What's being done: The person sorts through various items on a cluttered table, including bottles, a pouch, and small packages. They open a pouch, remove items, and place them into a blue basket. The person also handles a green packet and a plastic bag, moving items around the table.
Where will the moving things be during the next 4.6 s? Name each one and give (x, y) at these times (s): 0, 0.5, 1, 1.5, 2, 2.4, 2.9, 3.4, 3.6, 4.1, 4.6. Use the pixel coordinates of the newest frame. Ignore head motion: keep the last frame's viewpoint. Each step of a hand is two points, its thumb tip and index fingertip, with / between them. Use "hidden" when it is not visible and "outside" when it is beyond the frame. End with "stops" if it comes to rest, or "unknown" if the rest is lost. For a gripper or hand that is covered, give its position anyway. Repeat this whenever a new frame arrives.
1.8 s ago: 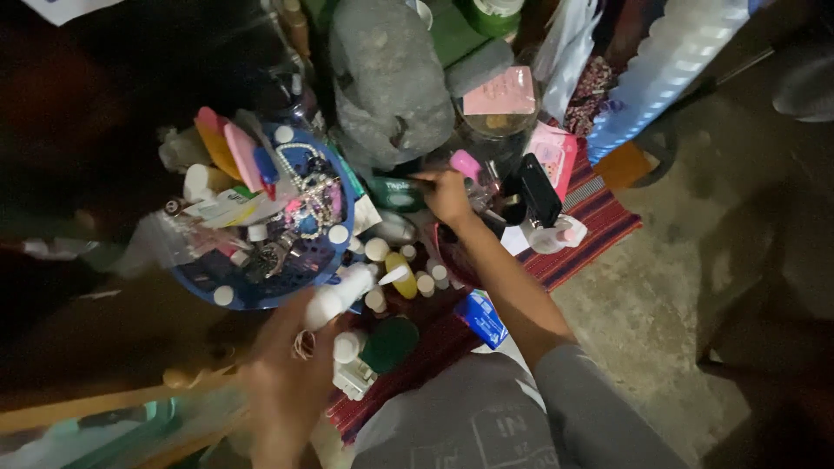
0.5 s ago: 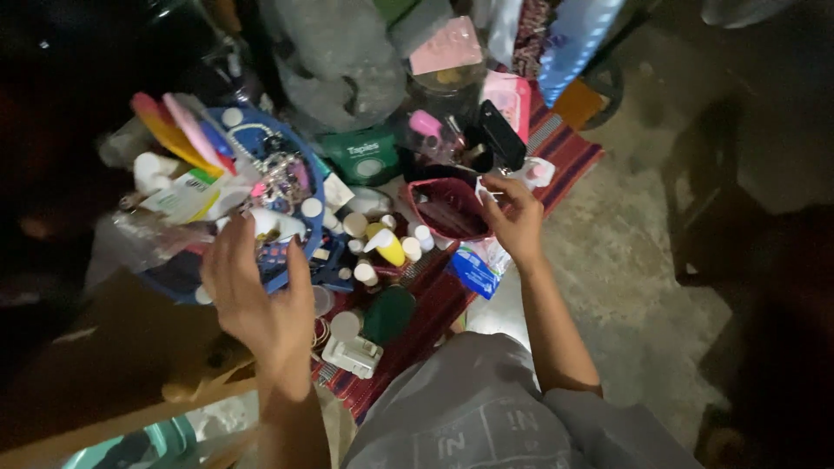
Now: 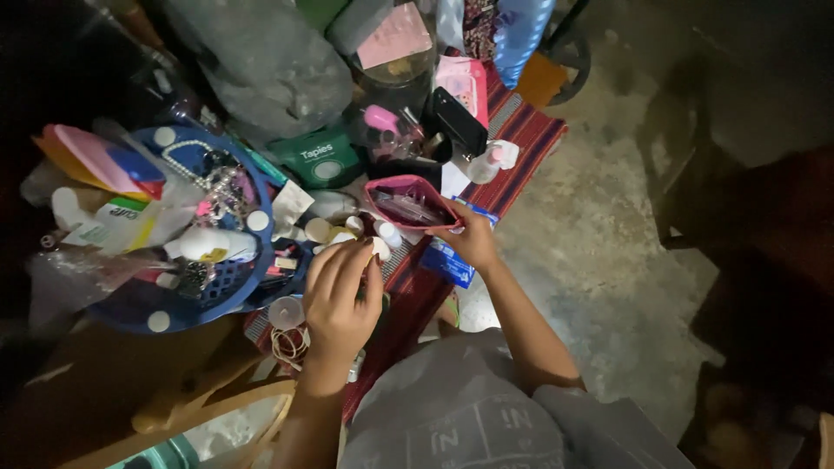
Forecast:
red zipper pouch: (410, 205) (486, 224) (480, 284) (486, 266) (500, 263) (491, 264) (482, 260) (467, 270) (457, 256) (452, 265) (428, 258)
blue and white floss pick packet: (452, 255) (452, 255) (452, 255) (452, 255) (452, 255) (452, 255) (452, 255) (452, 255) (452, 255) (452, 255) (463, 239)
left hand: (373, 254)/(373, 244) (442, 255)/(442, 242) (438, 298)/(439, 281) (468, 256)/(467, 240) (517, 255)/(506, 251) (477, 273)/(474, 270) (458, 280)/(456, 279) (465, 279)/(463, 281) (441, 297)/(445, 302) (463, 296)/(434, 252) (438, 301)/(406, 275)
right hand: (425, 230)/(436, 198) (500, 250)/(508, 218) (497, 291)/(494, 260) (496, 250)/(499, 230) (494, 250)/(507, 232) (511, 232)/(525, 217) (502, 225)/(505, 212) (458, 290)/(446, 264) (463, 278)/(449, 250) (454, 294)/(434, 254) (471, 240)/(501, 233)

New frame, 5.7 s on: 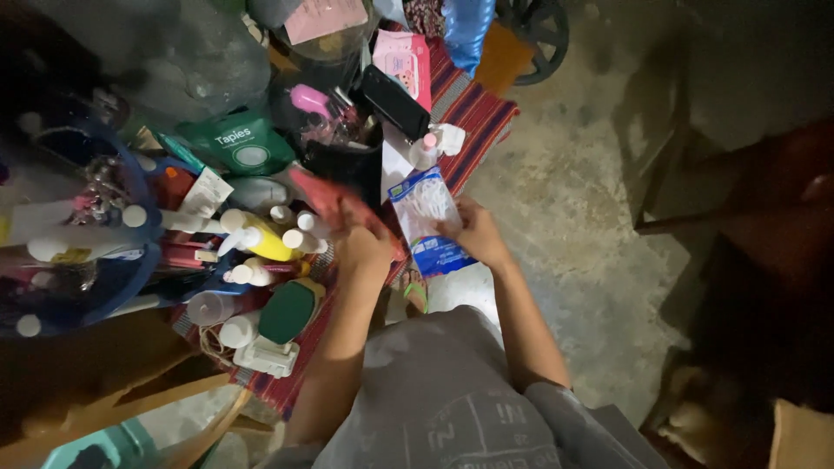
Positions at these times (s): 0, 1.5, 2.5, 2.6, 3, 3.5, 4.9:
red zipper pouch: (339, 206) (302, 197) stops
blue and white floss pick packet: (431, 223) (230, 300) (42, 108) (32, 98) (22, 137) (108, 140) (120, 135)
clear bottle with pink cap: (424, 151) (424, 151) (424, 151) (424, 151) (424, 151) (424, 151) (326, 231)
left hand: (382, 220)/(344, 200) (241, 308)/(230, 300) (15, 401)/(8, 368) (25, 385)/(28, 350) (65, 363)/(63, 334) (152, 309)/(150, 290) (318, 283)/(261, 257)
right hand: (433, 224)/(440, 211) (311, 278)/(285, 229) (80, 176)/(76, 154) (66, 164)/(62, 143) (61, 211)/(43, 192) (134, 207)/(180, 194) (326, 262)/(306, 235)

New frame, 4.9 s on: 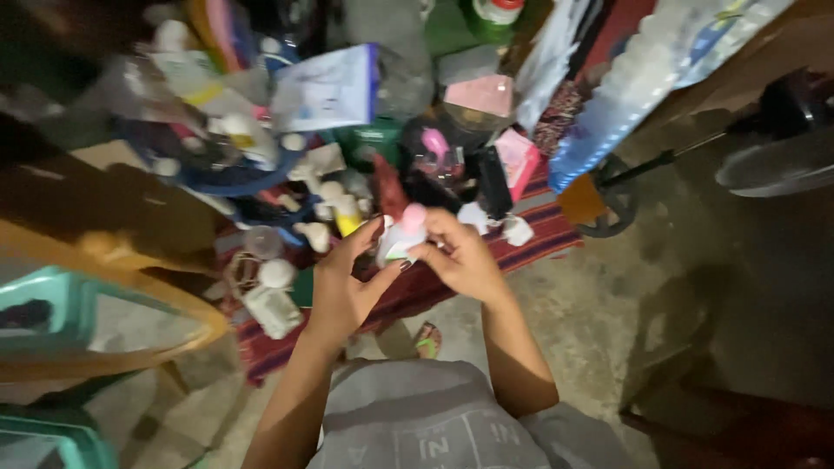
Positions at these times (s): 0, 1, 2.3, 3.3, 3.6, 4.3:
clear bottle with pink cap: (403, 236) (220, 149) (212, 150) stops
black smartphone with strap: (493, 181) (493, 181) (493, 181) (501, 193) (496, 218) (386, 298)
left hand: (398, 262)/(378, 217) (129, 201)/(115, 174) (439, 234)/(449, 221) (494, 255)/(471, 209) (468, 284)/(468, 271) (387, 296)/(393, 279)
right hand: (409, 252)/(412, 224) (180, 147)/(186, 120) (496, 237)/(516, 225) (512, 228)/(509, 222) (503, 246)/(508, 235) (434, 287)/(433, 270)

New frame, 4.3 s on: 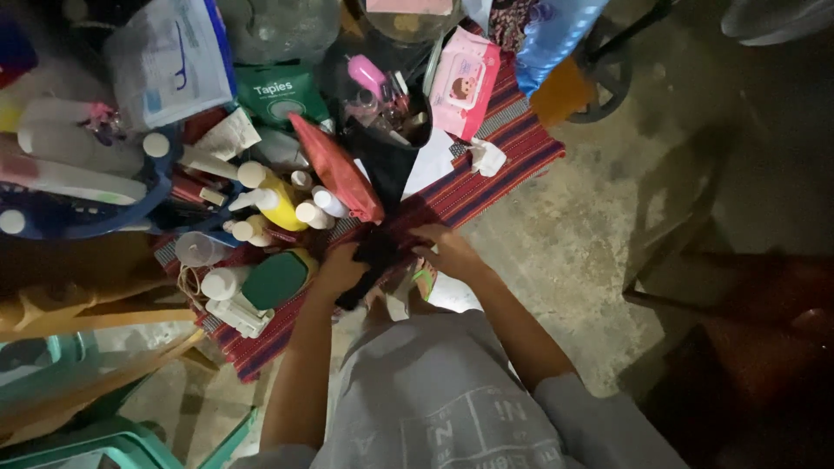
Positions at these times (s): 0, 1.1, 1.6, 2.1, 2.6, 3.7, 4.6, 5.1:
black smartphone with strap: (366, 266) (374, 245) (369, 252) (364, 260) stops
crumpled white tissue: (486, 158) (483, 156) (402, 223) (343, 187) (336, 173) (292, 355) outside outside
clear plastic wrapper: hidden hidden hidden (393, 101) (409, 107) (375, 377) outside outside
left hand: (367, 264)/(370, 243) (389, 246)/(392, 245) (410, 228)/(403, 204) (345, 192)/(348, 174) (334, 174)/(333, 153) (316, 359)/(307, 351) outside outside
right hand: (413, 248)/(408, 229) (473, 168)/(476, 158) (409, 233)/(408, 227) (422, 91)/(424, 90) (455, 109)/(459, 118) (392, 340)/(370, 330) outside outside

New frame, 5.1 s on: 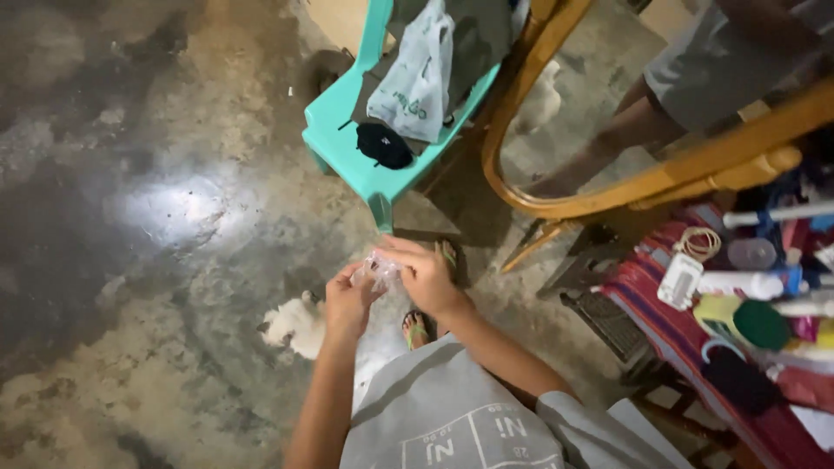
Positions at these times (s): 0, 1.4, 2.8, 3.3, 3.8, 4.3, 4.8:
crumpled white tissue: (361, 274) (385, 20) hidden hidden hidden hidden hidden
clear plastic wrapper: (378, 270) (398, 23) hidden hidden hidden hidden hidden
white plastic shopping bag: (414, 76) (396, 39) (400, 80) (400, 80) (400, 80) hidden hidden
left hand: (375, 270)/(372, 265) (400, 31)/(379, 5) (404, 55)/(408, 43) (525, 152)/(533, 145) (694, 336)/(708, 337) (810, 450)/(822, 455) outside
right hand: (403, 264)/(374, 248) (441, 22)/(433, 5) (469, 79)/(478, 72) (578, 159)/(583, 157) (701, 392)/(710, 386) outside outside

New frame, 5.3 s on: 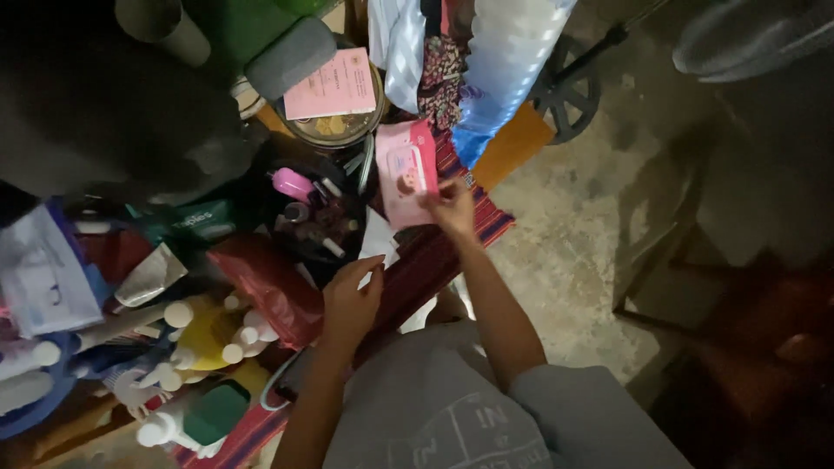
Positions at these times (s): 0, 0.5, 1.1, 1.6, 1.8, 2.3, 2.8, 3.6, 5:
small pale green purse: (366, 163) (366, 163) (391, 180) (299, 273) (261, 301) (236, 331) (248, 364) hidden (189, 286)
left hand: (377, 268)/(382, 258) (389, 238)/(394, 229) (348, 275)/(347, 261) (303, 298)/(282, 290) (257, 319)/(258, 339) (229, 346)/(240, 366) (261, 376)/(263, 388) (185, 283)/(183, 282) (196, 310)/(184, 313)
right hand: (428, 195)/(443, 186) (434, 168)/(435, 145) (413, 181)/(418, 173) (344, 254)/(340, 222) (369, 283)/(333, 214) (339, 273)/(303, 161) (335, 245)/(296, 185) (343, 245)/(298, 191) (341, 247)/(296, 199)

